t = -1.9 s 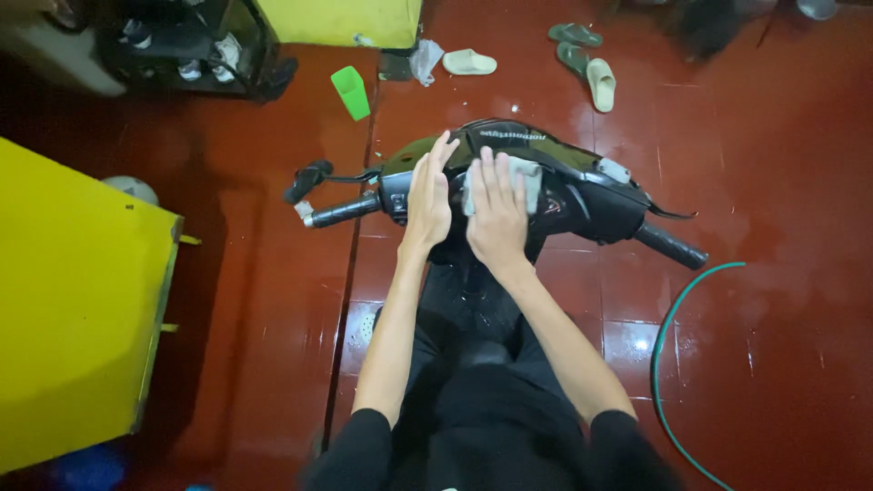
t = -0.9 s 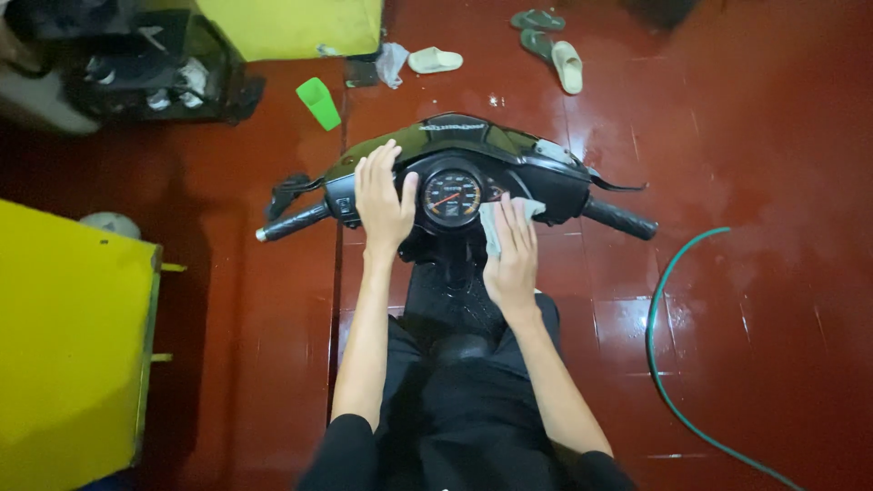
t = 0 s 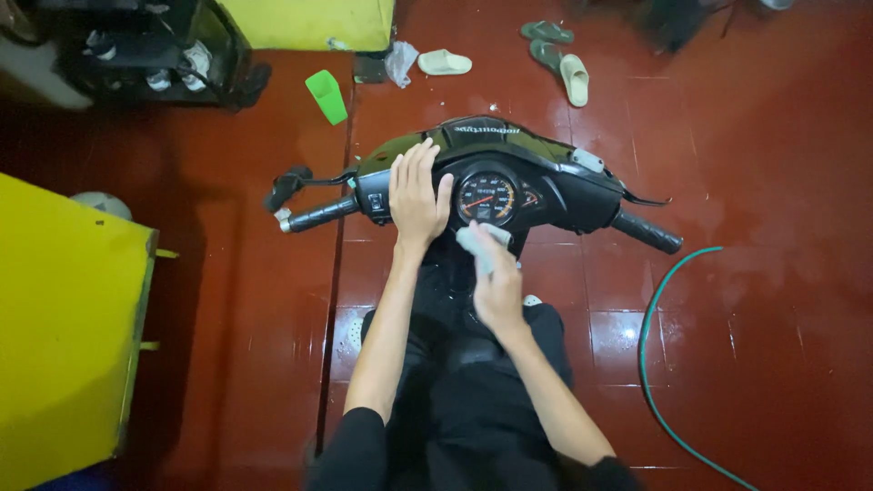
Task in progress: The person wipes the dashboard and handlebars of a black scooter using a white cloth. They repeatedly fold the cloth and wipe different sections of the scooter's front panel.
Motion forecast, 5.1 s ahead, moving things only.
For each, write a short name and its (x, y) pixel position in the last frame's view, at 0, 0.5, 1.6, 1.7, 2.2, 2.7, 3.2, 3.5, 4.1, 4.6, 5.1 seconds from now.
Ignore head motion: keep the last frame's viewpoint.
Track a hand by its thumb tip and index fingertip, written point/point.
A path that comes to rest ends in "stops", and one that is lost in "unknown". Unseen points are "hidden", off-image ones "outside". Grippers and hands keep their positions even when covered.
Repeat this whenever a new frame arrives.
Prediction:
white cloth: (483, 243) (508, 190) (474, 188) (471, 192) (543, 195) (531, 229) (485, 287) (473, 275) (472, 294) (462, 287) (479, 324)
left hand: (453, 174)/(438, 147) (452, 173)/(438, 146) (439, 174)/(441, 144) (433, 179)/(441, 141) (450, 186)/(439, 148) (459, 189)/(441, 153) (483, 279)/(478, 278) (486, 280)/(461, 290) (456, 288)/(456, 277) (458, 277)/(450, 267) (487, 299)/(459, 301)
right hand: (484, 256)/(474, 226) (493, 215)/(474, 183) (454, 211)/(438, 179) (450, 216)/(433, 184) (543, 208)/(542, 166) (510, 247)/(507, 222) (485, 281)/(486, 266) (488, 279)/(493, 277) (485, 272)/(490, 269) (485, 282)/(498, 286) (490, 296)/(489, 286)

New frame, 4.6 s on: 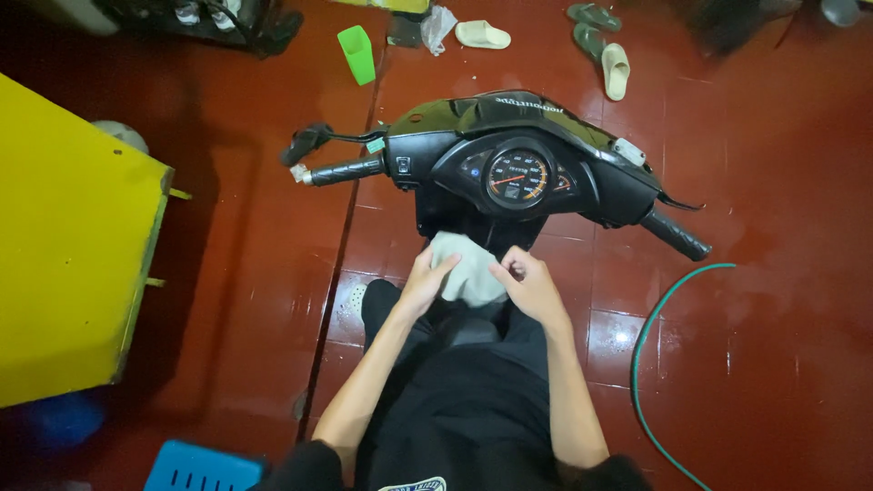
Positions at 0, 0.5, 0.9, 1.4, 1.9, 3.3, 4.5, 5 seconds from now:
white cloth: (467, 269) (479, 306) (498, 290) (508, 255) (530, 171) (450, 309) (457, 264) (466, 268)
left hand: (464, 258)/(457, 247) (491, 283)/(462, 281) (505, 288)/(520, 264) (472, 253)/(467, 240) (477, 189)/(489, 185) (454, 282)/(445, 271) (452, 268)/(443, 264) (459, 274)/(455, 265)
right hand: (490, 266)/(503, 273) (494, 280)/(495, 270) (505, 295)/(504, 261) (526, 254)/(547, 248) (564, 213)/(567, 196) (458, 310)/(473, 293) (477, 286)/(479, 279) (472, 286)/(475, 283)

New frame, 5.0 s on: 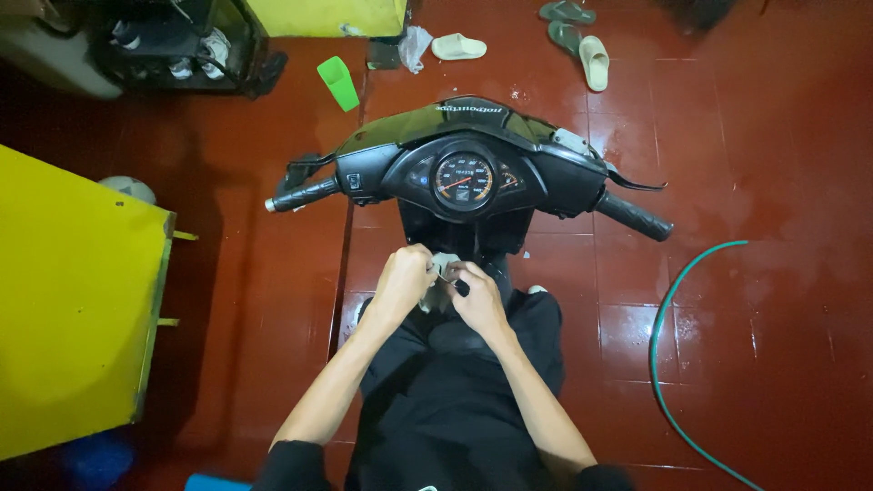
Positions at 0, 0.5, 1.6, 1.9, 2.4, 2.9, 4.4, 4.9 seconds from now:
white cloth: (439, 271) (440, 279) (422, 271) (420, 292) (413, 298) (419, 277) (463, 116) (465, 120)
left hand: (434, 278)/(429, 270) (442, 274)/(448, 261) (419, 279)/(427, 270) (416, 277)/(418, 279) (415, 286)/(422, 283) (415, 275)/(421, 269) (398, 79)/(390, 70) unknown
right hand: (446, 288)/(448, 284) (449, 284)/(446, 276) (430, 287)/(432, 276) (439, 282)/(440, 272) (425, 305)/(434, 288) (455, 288)/(453, 285) (520, 76)/(524, 58) (498, 74)/(503, 64)

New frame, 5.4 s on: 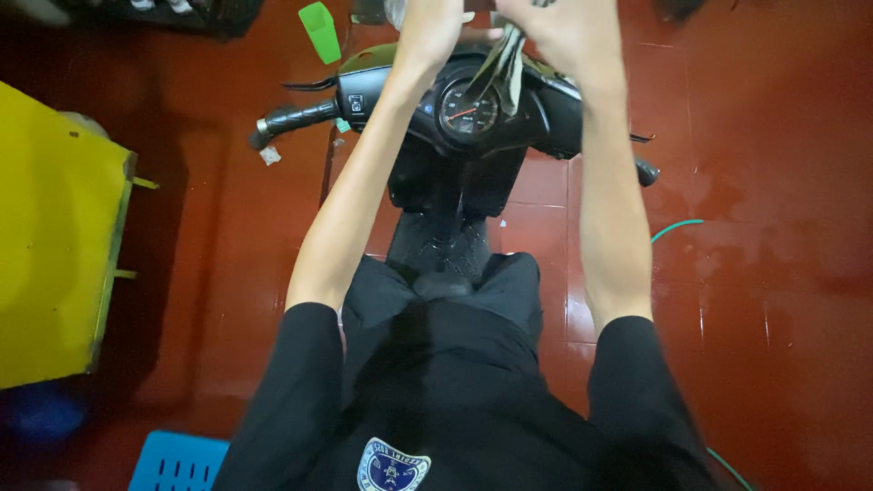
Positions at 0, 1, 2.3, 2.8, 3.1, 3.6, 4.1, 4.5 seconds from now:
white cloth: (505, 61) (471, 219) (464, 232) (490, 189) (474, 107) (437, 147) (463, 100) (437, 153)
left hand: outside (479, 236)/(464, 187) (450, 224)/(450, 207) (425, 140)/(418, 133) (400, 52)/(391, 43) (426, 88)/(388, 48) stops
right hand: (504, 0)/outside (520, 218)/(476, 225) (478, 228)/(480, 214) (494, 190)/(503, 163) (467, 126)/(471, 88) (438, 156)/(430, 127) (444, 111)/(456, 78) (424, 167)/(429, 136)

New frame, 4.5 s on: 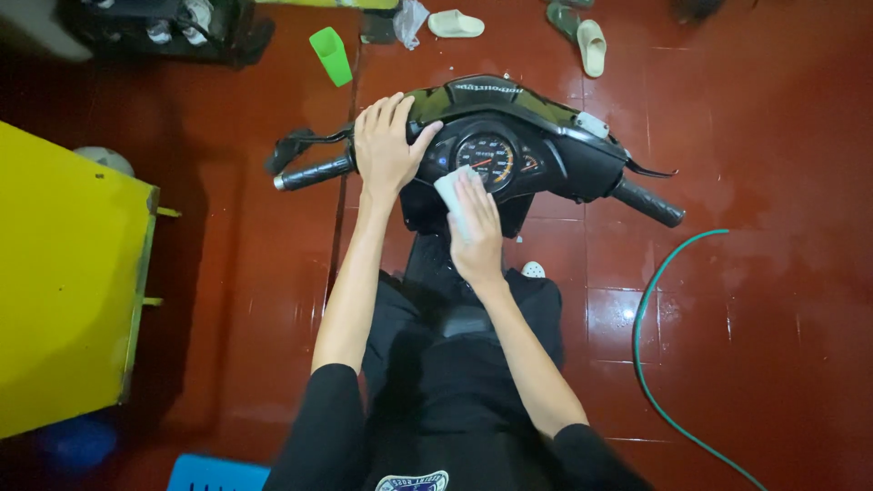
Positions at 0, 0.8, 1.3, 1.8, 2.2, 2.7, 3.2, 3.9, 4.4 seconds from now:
white cloth: (461, 196) (453, 133) (513, 124) (549, 205) (613, 138) (558, 113) (557, 123) (497, 193) (437, 235)
left hand: (445, 125)/(410, 97) (430, 133)/(417, 92) (422, 112)/(413, 96) (427, 118)/(416, 102) (426, 119)/(414, 103) (420, 112)/(407, 101) (424, 111)/(411, 103) (427, 126)/(417, 115) (426, 123)/(415, 111)
right hand: (447, 210)/(453, 181) (424, 148)/(438, 115) (522, 132)/(500, 129) (573, 201)/(573, 186) (614, 136)/(634, 107) (561, 119)/(562, 94) (560, 129)/(561, 104) (485, 203)/(492, 178) (444, 238)/(447, 219)

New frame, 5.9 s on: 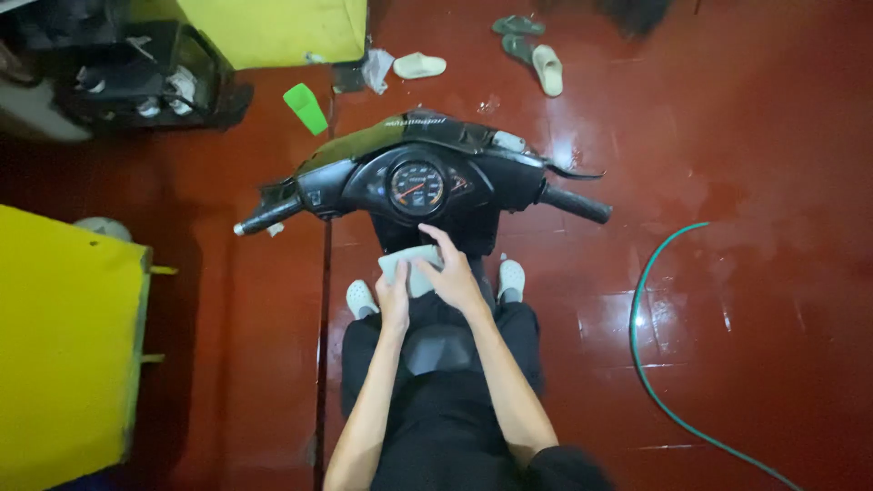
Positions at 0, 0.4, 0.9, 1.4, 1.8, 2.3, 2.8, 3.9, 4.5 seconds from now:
white cloth: (412, 269) (361, 226) (387, 239) (440, 277) (561, 198) (556, 162) (560, 159) (588, 197) (367, 251)
left hand: (407, 261)/(408, 261) (369, 229)/(352, 211) (393, 245)/(397, 223) (438, 270)/(441, 242) (321, 171)/(312, 151) (336, 162)/(322, 145) (336, 160)/(323, 145) (343, 172)/(327, 151) (342, 238)/(338, 218)
right hand: (416, 266)/(419, 228) (428, 257)/(432, 227) (427, 256)/(418, 246) (456, 270)/(442, 264) (558, 213)/(569, 196) (555, 167)/(565, 145) (540, 159)/(560, 166) (580, 194)/(583, 179) (367, 245)/(372, 244)

